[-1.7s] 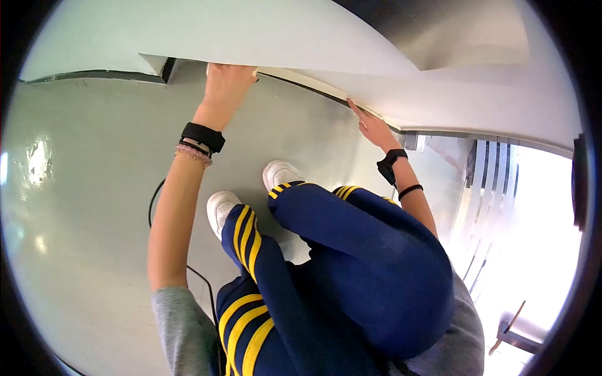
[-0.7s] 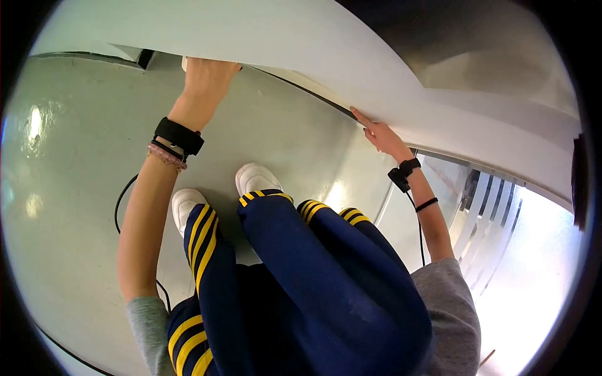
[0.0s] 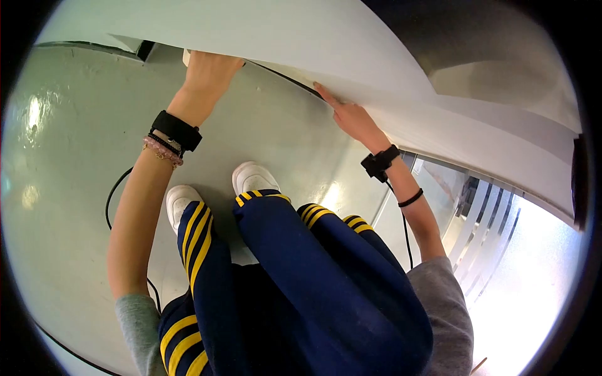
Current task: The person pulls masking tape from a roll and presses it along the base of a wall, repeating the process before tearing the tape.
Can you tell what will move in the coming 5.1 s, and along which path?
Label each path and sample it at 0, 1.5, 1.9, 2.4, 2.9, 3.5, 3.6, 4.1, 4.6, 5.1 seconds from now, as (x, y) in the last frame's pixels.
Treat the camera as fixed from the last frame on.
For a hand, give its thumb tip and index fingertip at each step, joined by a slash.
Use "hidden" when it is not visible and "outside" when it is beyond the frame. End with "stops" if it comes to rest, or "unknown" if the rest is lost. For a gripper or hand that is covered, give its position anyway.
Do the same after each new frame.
roll of beige masking tape: (198, 58) (213, 67) (205, 54) (201, 50) (201, 49) (204, 48) (201, 50) (204, 51) (208, 60) (208, 48)
strip of beige masking tape: (301, 78) (259, 64) (256, 57) (259, 57) (261, 55) (263, 54) (260, 54) (259, 55) (262, 61) (269, 57)
left hand: (230, 57)/(231, 39) (229, 86)/(223, 75) (232, 63)/(224, 63) (226, 60)/(223, 51) (229, 57)/(229, 54) (231, 54)/(232, 43) (227, 54)/(228, 38) (232, 54)/(233, 39) (232, 76)/(222, 70) (237, 54)/(236, 52)
right hand: (341, 109)/(320, 82) (294, 90)/(273, 61) (296, 85)/(270, 59) (291, 83)/(272, 57) (293, 81)/(274, 55) (296, 81)/(274, 54) (293, 81)/(271, 54) (287, 79)/(272, 54) (282, 63)/(282, 57) (291, 59)/(291, 58)

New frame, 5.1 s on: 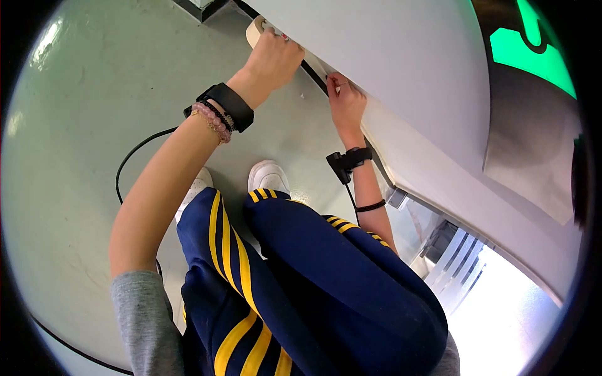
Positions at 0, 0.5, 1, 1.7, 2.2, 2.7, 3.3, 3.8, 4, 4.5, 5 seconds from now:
roll of beige masking tape: (266, 35) (267, 39) (269, 43) (271, 40) (270, 40) (270, 45) (289, 62) (281, 57) (261, 46) (229, 43) (216, 35)
strip of beige masking tape: (317, 67) (319, 68) (320, 69) (322, 69) (330, 80) (324, 75) (323, 70) (311, 67) (295, 54) (284, 53) (274, 46)
left hand: (291, 53)/(290, 50) (293, 56)/(292, 53) (295, 60)/(292, 60) (299, 56)/(301, 43) (295, 56)/(293, 56) (292, 60)/(291, 59) (283, 70)/(285, 59) (276, 78)/(267, 65) (267, 62)/(261, 57) (223, 63)/(222, 53) (222, 54)/(223, 43)
right hand: (333, 76)/(333, 75) (336, 76)/(336, 76) (336, 78)/(336, 77) (338, 78)/(338, 78) (343, 122)/(347, 99) (331, 116)/(339, 87) (312, 92)/(314, 60) (312, 89)/(308, 58) (311, 90)/(306, 61) (311, 87)/(308, 55) unknown

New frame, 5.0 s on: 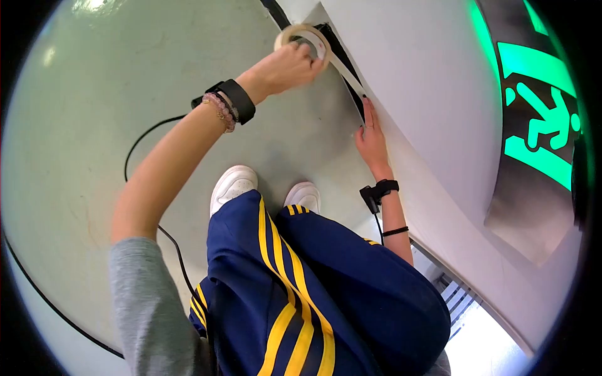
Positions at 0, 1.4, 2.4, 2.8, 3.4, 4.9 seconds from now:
roll of beige masking tape: (302, 49) (278, 60) (273, 53) hidden hidden (244, 111)
strip of beige masking tape: (349, 78) (324, 63) (304, 59) (308, 61) (313, 58) (339, 74)
left hand: (301, 68)/(307, 59) (301, 78)/(293, 67) (297, 55)/(281, 60) (300, 55)/(284, 64) (281, 30)/(268, 35) (300, 26)/(298, 26)

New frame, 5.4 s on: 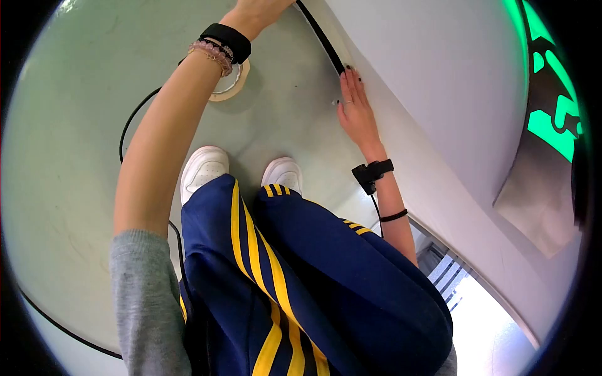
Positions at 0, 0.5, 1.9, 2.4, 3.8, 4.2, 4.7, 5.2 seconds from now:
strip of beige masking tape: (335, 39) (329, 37) (340, 39) (344, 39) (362, 65) (363, 70) (358, 63) (360, 59)
left hand: outside outside (304, 21)/(313, 3) (326, 23)/(333, 5) (334, 12)/outside (337, 9)/outside (331, 16)/(338, 0) (333, 15)/outside
right hand: (343, 99)/(345, 70) (343, 96)/(345, 66) (356, 64)/(356, 61) (357, 63)/(358, 60) (368, 136)/(379, 104) (378, 132)/(382, 102) (364, 115)/(372, 81) (348, 76)/(349, 38)

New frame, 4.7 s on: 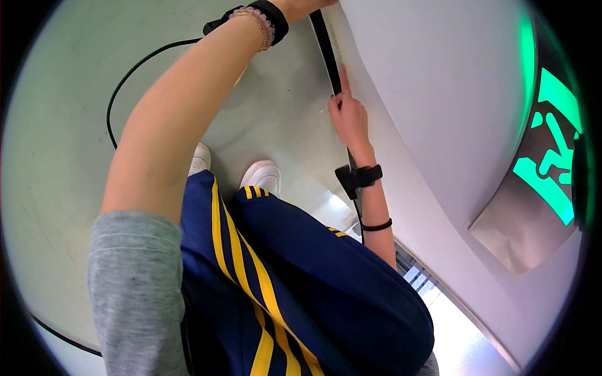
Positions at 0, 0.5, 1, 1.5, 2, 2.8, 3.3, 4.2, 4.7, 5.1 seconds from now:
strip of beige masking tape: (340, 56) (341, 52) (352, 45) (353, 67) stops
left hand: outside outside (316, 1)/outside (225, 139)/(231, 127) (249, 127)/(257, 120) (225, 121)/(229, 115) (225, 116)/(229, 113) (211, 138)/(214, 135) (198, 112)/(202, 110) (201, 115)/(204, 113)
right hand: (335, 99)/(348, 65) (325, 58)/(331, 21) (308, 30)/outside (320, 39)/(337, 5) (330, 15)/(355, 7) (311, 13)/outside (317, 13)/outside (352, 142)/(364, 120) (360, 161)/(373, 149) (378, 150)/(372, 151)

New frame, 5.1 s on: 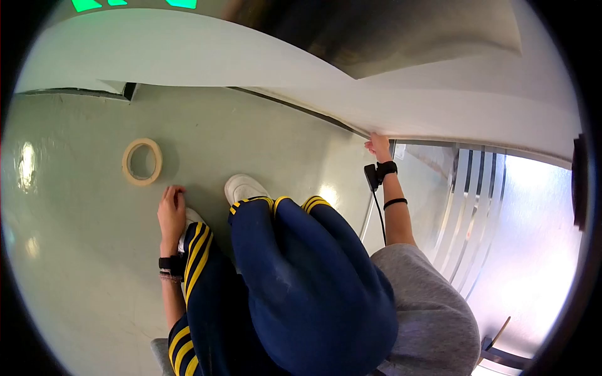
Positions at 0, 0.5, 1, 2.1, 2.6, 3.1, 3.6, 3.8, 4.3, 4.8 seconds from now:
left hand: (178, 191)/(181, 189) (181, 187)/(183, 185) (180, 189)/(182, 187) (178, 192)/(180, 189) (194, 222)/(194, 218) (170, 216)/(171, 213) (178, 228)/(178, 223) (185, 238)/(185, 234) (235, 251)/(233, 247) (241, 241)/(239, 238)
right hand: (372, 131)/(369, 135) (367, 129)/(363, 128) (329, 116)/(324, 116) (300, 103)/(297, 109) (248, 105)/(257, 113) (220, 95)/(227, 96) (206, 88)/(215, 89) (188, 83)/(196, 91) (172, 93)/(170, 97) (175, 99)/(172, 90)

